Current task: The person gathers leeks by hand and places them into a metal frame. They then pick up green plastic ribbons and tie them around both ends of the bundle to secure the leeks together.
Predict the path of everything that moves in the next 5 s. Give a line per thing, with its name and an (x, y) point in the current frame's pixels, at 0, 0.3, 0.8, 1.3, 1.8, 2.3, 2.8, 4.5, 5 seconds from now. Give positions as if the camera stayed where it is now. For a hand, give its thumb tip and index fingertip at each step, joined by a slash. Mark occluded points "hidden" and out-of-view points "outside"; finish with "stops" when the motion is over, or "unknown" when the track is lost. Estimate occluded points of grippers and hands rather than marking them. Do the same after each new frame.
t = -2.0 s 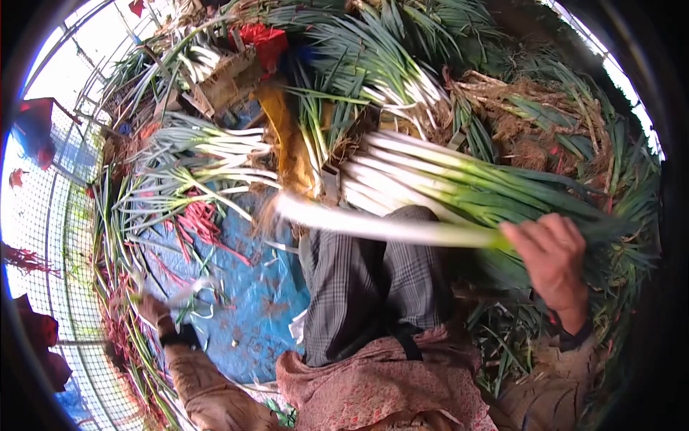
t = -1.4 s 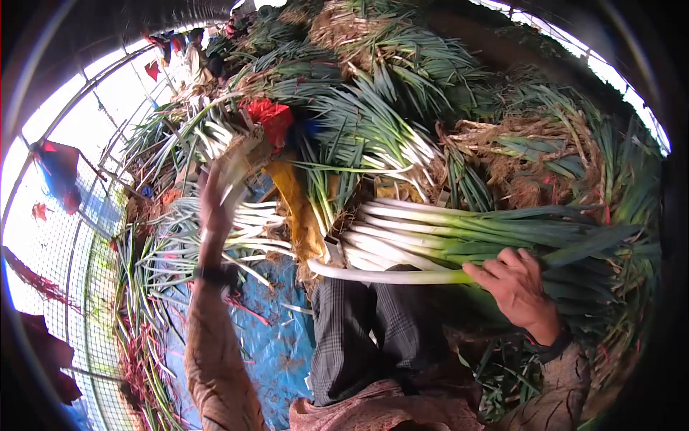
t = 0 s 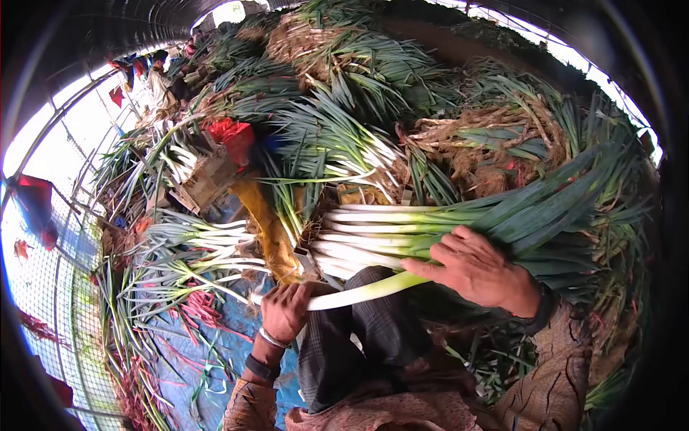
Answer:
left hand: (312, 301)/(312, 287) (296, 309)/(294, 298) (291, 314)/(289, 305) (292, 317)/(288, 310) stops
right hand: (442, 272)/(410, 261) (439, 273)/(407, 266) (439, 274)/(407, 269) (440, 275)/(407, 270) (437, 276)/(402, 271) stops

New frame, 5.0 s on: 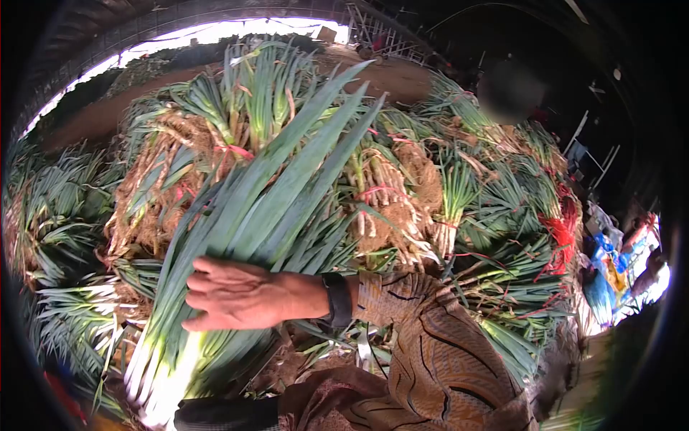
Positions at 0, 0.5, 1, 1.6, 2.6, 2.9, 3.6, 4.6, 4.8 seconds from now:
long thick leek: hidden (198, 295) (162, 317) (156, 334) (153, 315) (152, 325) stops

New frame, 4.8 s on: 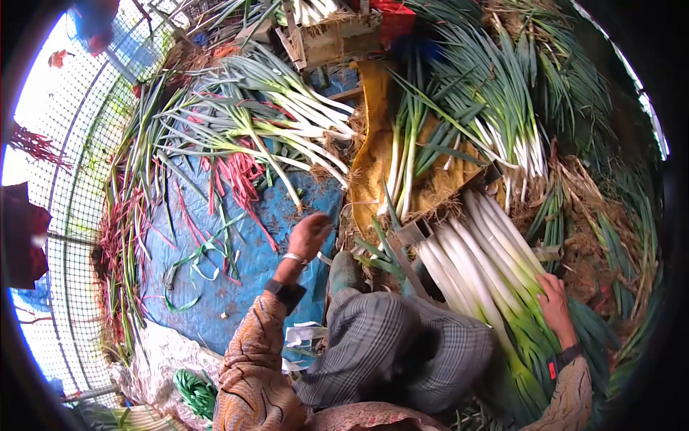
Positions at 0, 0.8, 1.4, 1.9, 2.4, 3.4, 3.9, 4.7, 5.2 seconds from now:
slender leek: (256, 140) (264, 135) (246, 156) (241, 127) (620, 283) (545, 311) (535, 305) (532, 299) (538, 301)
left hand: (331, 228)/(331, 218) (296, 175)/(297, 181) (262, 215)/(270, 215) (246, 248)/(286, 219) (569, 265)/(593, 248) (497, 264)/(513, 262) (491, 239)/(501, 228) (475, 227)/(489, 217) (476, 226)/(486, 214)
right hand: (540, 300)/(541, 277) (544, 299)/(545, 281) (540, 297)/(538, 279) (540, 292)/(534, 278) (541, 293)/(536, 278) (548, 329)/(554, 307) (540, 328)/(543, 309) (539, 326)/(542, 306) (556, 333)/(561, 305)

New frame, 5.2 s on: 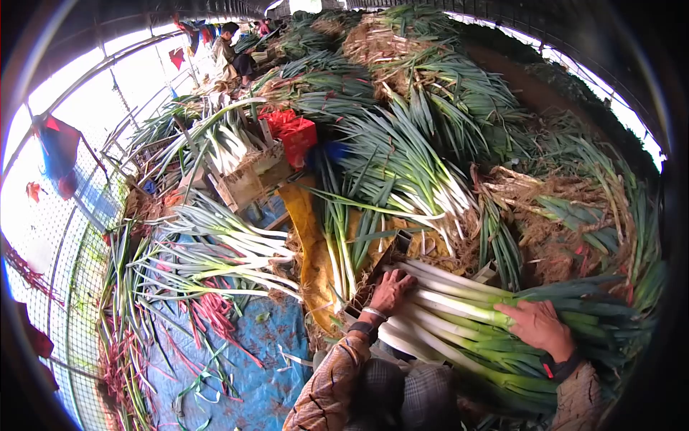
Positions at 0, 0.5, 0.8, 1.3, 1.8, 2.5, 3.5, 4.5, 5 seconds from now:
thin leek: (210, 291) (210, 291) (210, 291) (210, 291) (210, 291) (210, 291) (211, 336) (239, 376) (205, 336)
left hand: (404, 289)/(411, 275) (405, 289)/(407, 279) (411, 294)/(410, 286) (434, 324)/(442, 312) (338, 316)/(335, 303) (268, 303)/(268, 303) (250, 366)/(255, 367) (258, 404)/(268, 407) (237, 365)/(232, 362)
right hand: (513, 332)/(501, 310) (501, 329)/(496, 319) (500, 322)/(493, 309) (503, 320)/(487, 313) (501, 321)/(488, 311) (508, 319)/(500, 310) (495, 319)/(485, 311) (506, 322)/(489, 315) (498, 320)/(487, 310)

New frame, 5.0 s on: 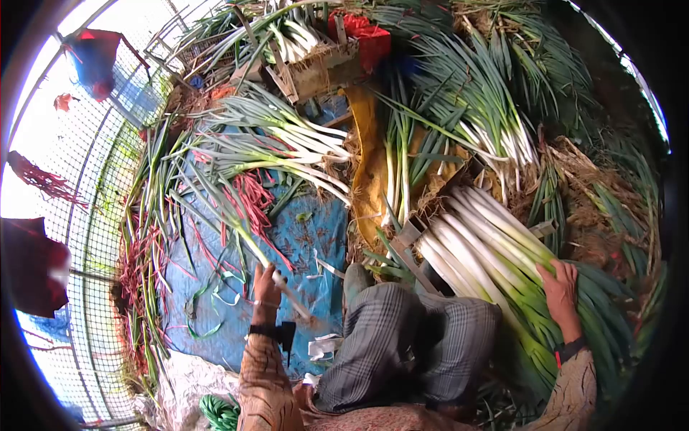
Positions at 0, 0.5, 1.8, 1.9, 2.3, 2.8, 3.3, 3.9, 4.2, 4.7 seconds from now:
thin leek: (239, 230) (263, 257) stops
curved leek: (264, 165) (264, 165) (272, 263) (271, 264) (247, 264) (229, 282) stops
leafy leek: (269, 158) (269, 158) (274, 244) (269, 241) (269, 241) (262, 241) (239, 279) (339, 288) (294, 313) (338, 313)
left hand: (270, 265)/(263, 261) (318, 181)/(310, 176) (291, 281)/(281, 277) (282, 275)/(266, 271) (252, 265)/(254, 265) (279, 269)/(269, 267) (254, 299)/(253, 294) (337, 327)/(330, 313) (290, 350)/(281, 330) (329, 345)/(323, 329)
right hand: (548, 281)/(543, 266) (561, 290)/(561, 279) (556, 284)/(551, 269) (554, 282)/(549, 267) (556, 283)/(551, 269) (558, 285)/(552, 270) (550, 282)/(545, 265) stops

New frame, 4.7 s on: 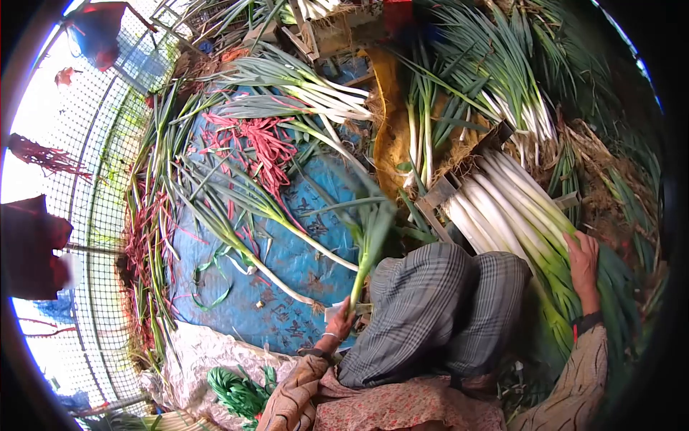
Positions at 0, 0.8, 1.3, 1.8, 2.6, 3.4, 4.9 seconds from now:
leafy leek: (363, 275) (335, 204) (359, 256) outside (566, 255) stops
left hand: (350, 310)/(343, 293) (341, 235)/(331, 221) (298, 287)/(306, 263) (195, 189)/(146, 91) (534, 231)/(543, 220) (558, 194)/(572, 172) (517, 205)/(519, 188)
right hand: (574, 251)/(569, 233) (573, 249)/(570, 232) (575, 252)/(569, 236) (574, 253)/(567, 237) (564, 257)/(566, 234) (577, 278)/(585, 252) (557, 278)/(568, 246)

